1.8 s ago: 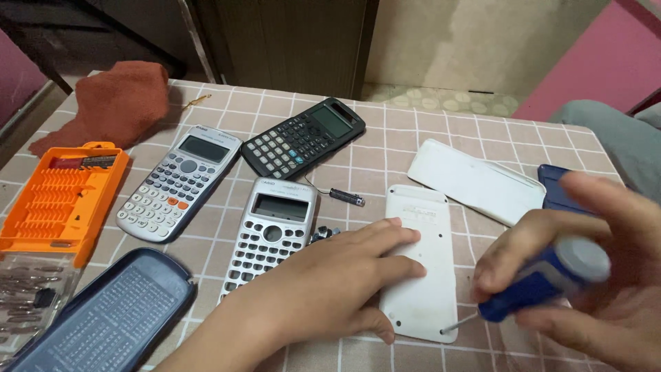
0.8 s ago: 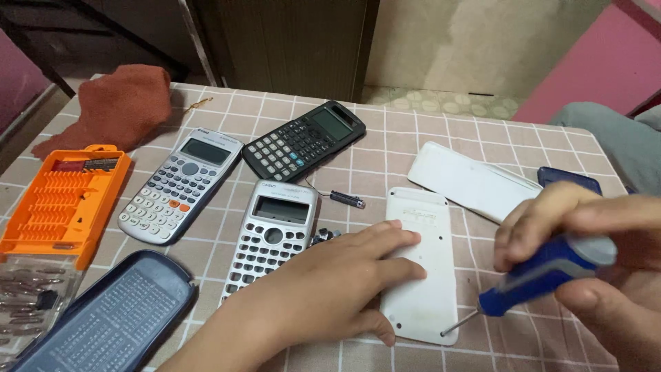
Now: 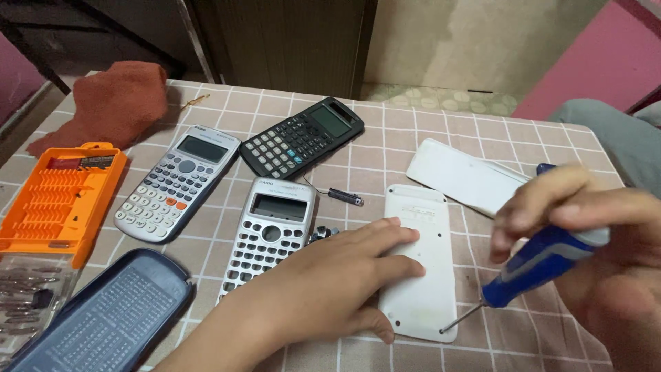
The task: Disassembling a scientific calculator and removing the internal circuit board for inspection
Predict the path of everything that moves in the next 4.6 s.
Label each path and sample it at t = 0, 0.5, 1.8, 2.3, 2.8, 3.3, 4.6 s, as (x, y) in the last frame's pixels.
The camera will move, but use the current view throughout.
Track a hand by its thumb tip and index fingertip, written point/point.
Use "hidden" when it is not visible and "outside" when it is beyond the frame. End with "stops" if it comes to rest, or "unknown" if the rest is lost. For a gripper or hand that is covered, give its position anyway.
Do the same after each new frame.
blue and grey screwdriver: (524, 272) (522, 267) (523, 266) (524, 265) (521, 265) (521, 255) hidden
white calculator back cover: (419, 263) (419, 263) (419, 263) (420, 263) (420, 263) (419, 263) (424, 279)
left hand: (391, 340)/(419, 270) (391, 340)/(419, 270) (390, 339)/(419, 271) (391, 340)/(419, 272) (391, 338)/(419, 271) (389, 339)/(418, 270) (364, 246)/(387, 228)
right hand: (630, 297)/(566, 219) (615, 263)/(569, 208) (578, 270)/(580, 192) (585, 265)/(588, 211) (570, 272)/(576, 204) (571, 254)/(561, 192) (400, 290)/(432, 211)

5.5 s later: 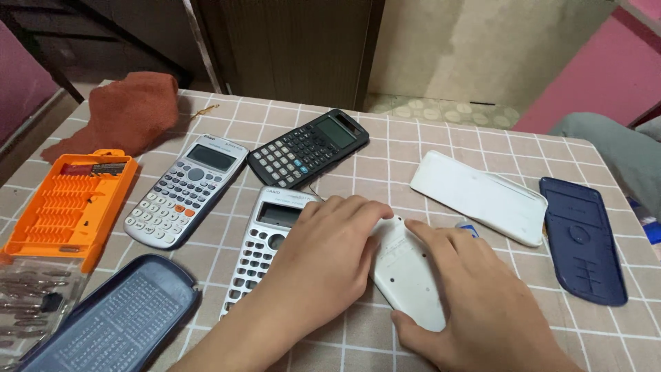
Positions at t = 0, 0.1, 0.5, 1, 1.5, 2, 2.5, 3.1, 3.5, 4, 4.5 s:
blue and grey screwdriver: (468, 231) (468, 231) (468, 231) (468, 231) (468, 231) (468, 231) (468, 231) (500, 251) (569, 212) (533, 221) (525, 223)
white calculator back cover: (416, 284) (416, 284) (417, 282) (417, 283) (424, 280) (428, 287) (439, 315) (447, 315) stops
left hand: (370, 243)/(390, 219) (372, 242)/(389, 224) (367, 240)/(388, 223) (371, 238)/(391, 212) (410, 307)/(411, 224) (407, 330)/(419, 248) (396, 353)/(419, 263) (401, 363)/(421, 277) (406, 350)/(422, 271) stops
right hand: (399, 320)/(409, 226) (394, 318)/(406, 225) (396, 311)/(409, 224) (395, 315)/(414, 218) (405, 309)/(422, 207) (429, 321)/(409, 218) (429, 300)/(420, 230) (475, 244)/(472, 226) (595, 193)/(630, 147) (557, 211)/(609, 172) (548, 214)/(597, 175)

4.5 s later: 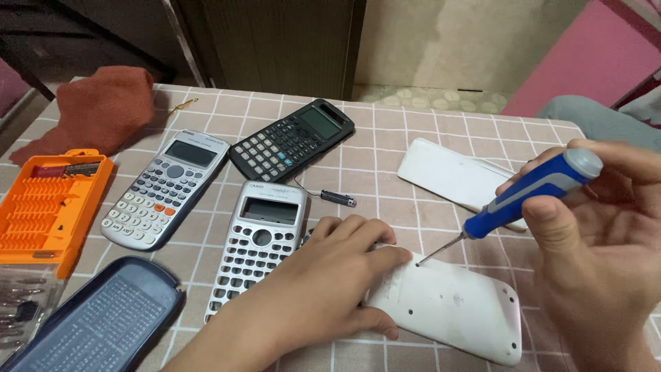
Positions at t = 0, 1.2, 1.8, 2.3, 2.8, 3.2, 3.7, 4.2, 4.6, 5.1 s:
right hand: (532, 196)/(580, 154) (538, 210)/(574, 140) (554, 205)/(569, 143) (554, 196)/(568, 148) (518, 212)/(572, 145) (537, 202)/(566, 134) (540, 204)/(569, 141) (541, 203)/(564, 139) (513, 201)/(571, 144) (520, 189)/(567, 126)

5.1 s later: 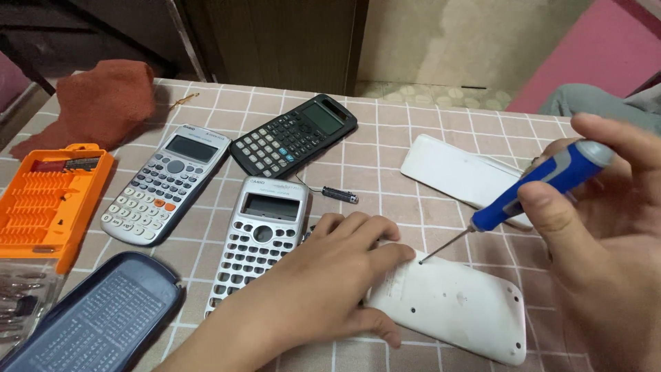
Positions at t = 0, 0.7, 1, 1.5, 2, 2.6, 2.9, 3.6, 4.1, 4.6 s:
blue and grey screwdriver: (518, 198) (526, 201) (526, 199) (526, 195) (504, 227) (504, 230) (503, 231) (513, 234) (500, 233) (489, 236)
left hand: (400, 348)/(412, 258) (395, 338)/(422, 243) (400, 343)/(427, 241) (401, 343)/(428, 238) (385, 339)/(407, 237) (369, 341)/(398, 240) (362, 335)/(397, 230) (359, 328)/(397, 235) stops
right hand: (528, 185)/(579, 121) (545, 207)/(588, 106) (511, 192)/(589, 105) (513, 183)/(588, 94) (500, 245)/(552, 148) (496, 247)/(556, 155) (495, 251)/(553, 156) (512, 245)/(578, 146) (493, 250)/(551, 155) (504, 259)/(562, 133)

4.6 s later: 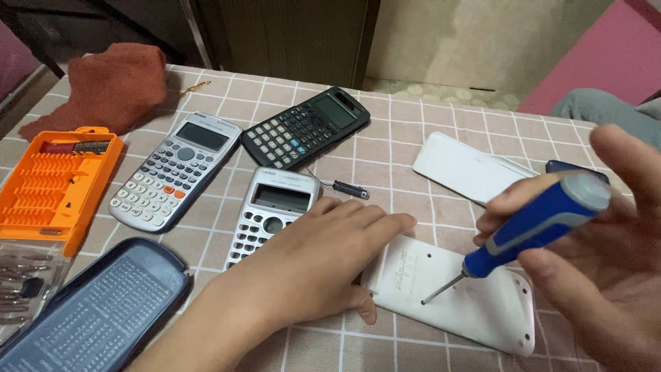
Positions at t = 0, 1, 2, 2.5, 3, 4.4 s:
blue and grey screwdriver: (515, 236) (522, 237) (507, 245) (500, 248) (492, 245) (512, 235)
white calculator back cover: (448, 291) (450, 292) (475, 299) stops
left hand: (368, 324)/(411, 233) (359, 306)/(408, 216) (393, 320)/(426, 235) stops
right hand: (530, 260)/(602, 132) (525, 246)/(521, 186) (503, 270)/(521, 179) (492, 276)/(507, 185) (501, 267)/(549, 138) (522, 241)/(594, 139)

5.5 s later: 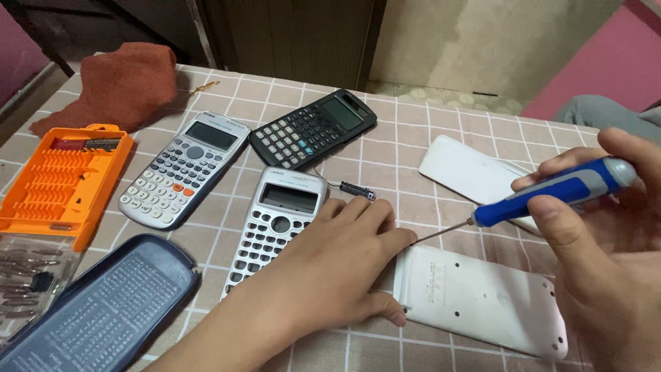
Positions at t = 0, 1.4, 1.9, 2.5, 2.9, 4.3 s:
blue and grey screwdriver: (528, 202) (527, 218) (525, 212) (530, 213) (539, 204) (640, 242)
white calculator back cover: (479, 300) (481, 300) (485, 296) (485, 291) (484, 290) (456, 211)
left hand: (404, 327)/(409, 244) (432, 362)/(443, 202) (434, 340)/(451, 187) (431, 342)/(452, 194) (433, 343)/(454, 196) (410, 261)/(401, 133)
right hand: (537, 196)/(604, 135) (553, 220)/(606, 163) (551, 211)/(607, 159) (565, 211)/(623, 156) (566, 216)/(634, 138) outside

